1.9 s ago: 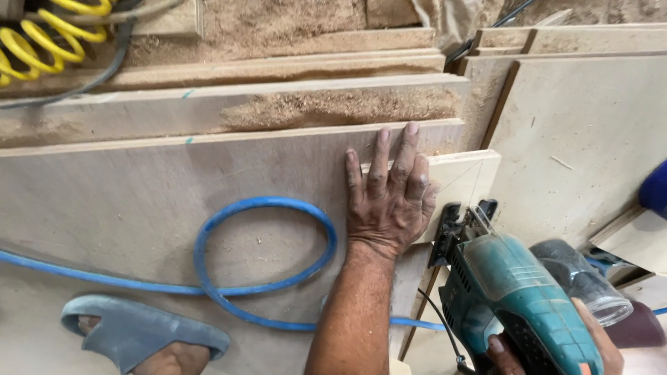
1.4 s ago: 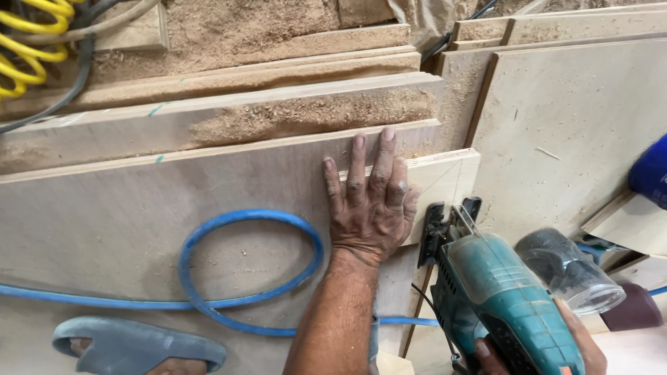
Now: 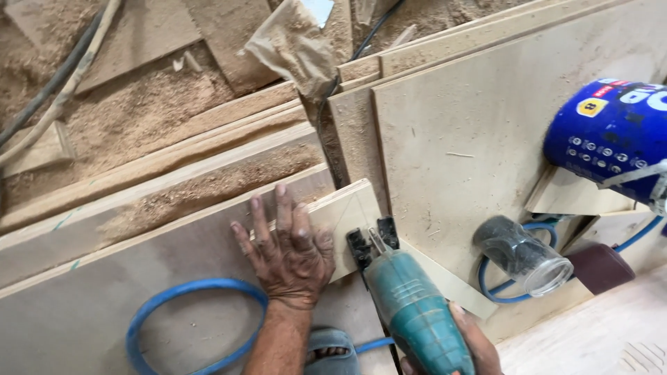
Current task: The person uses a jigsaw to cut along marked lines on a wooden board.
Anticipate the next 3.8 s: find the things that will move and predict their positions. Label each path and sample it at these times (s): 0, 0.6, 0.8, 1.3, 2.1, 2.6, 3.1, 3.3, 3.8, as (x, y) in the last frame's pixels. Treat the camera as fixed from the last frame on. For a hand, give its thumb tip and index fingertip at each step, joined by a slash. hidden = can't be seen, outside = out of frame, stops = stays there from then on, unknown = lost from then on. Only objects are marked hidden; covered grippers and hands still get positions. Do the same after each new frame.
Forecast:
right hand: (434, 357)/(454, 317) (450, 298)/(402, 316) (450, 298)/(403, 325) (445, 289)/(392, 316) (449, 292)/(402, 309) (451, 292)/(406, 304) (451, 286)/(411, 297) stops

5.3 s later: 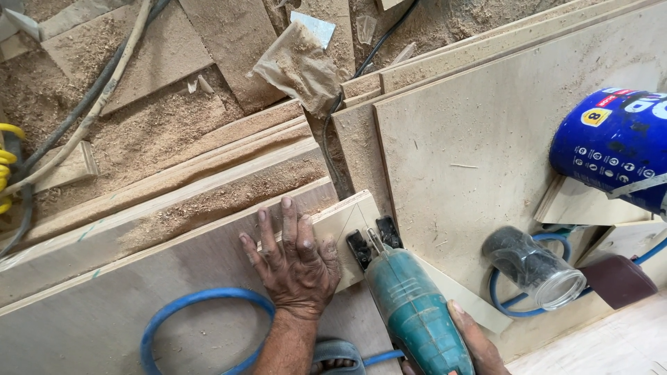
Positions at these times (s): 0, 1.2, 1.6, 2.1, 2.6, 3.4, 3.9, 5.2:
teal jigsaw: (403, 294) (403, 291) (402, 290) (401, 288) (399, 286) (398, 283) (399, 282) (397, 277)
right hand: (455, 293)/(405, 315) (448, 291)/(389, 319) (446, 286)/(384, 319) (453, 287)/(390, 320) (452, 291)/(396, 310) (452, 303)/(434, 285) (460, 303)/(463, 273) (489, 281)/(502, 253)

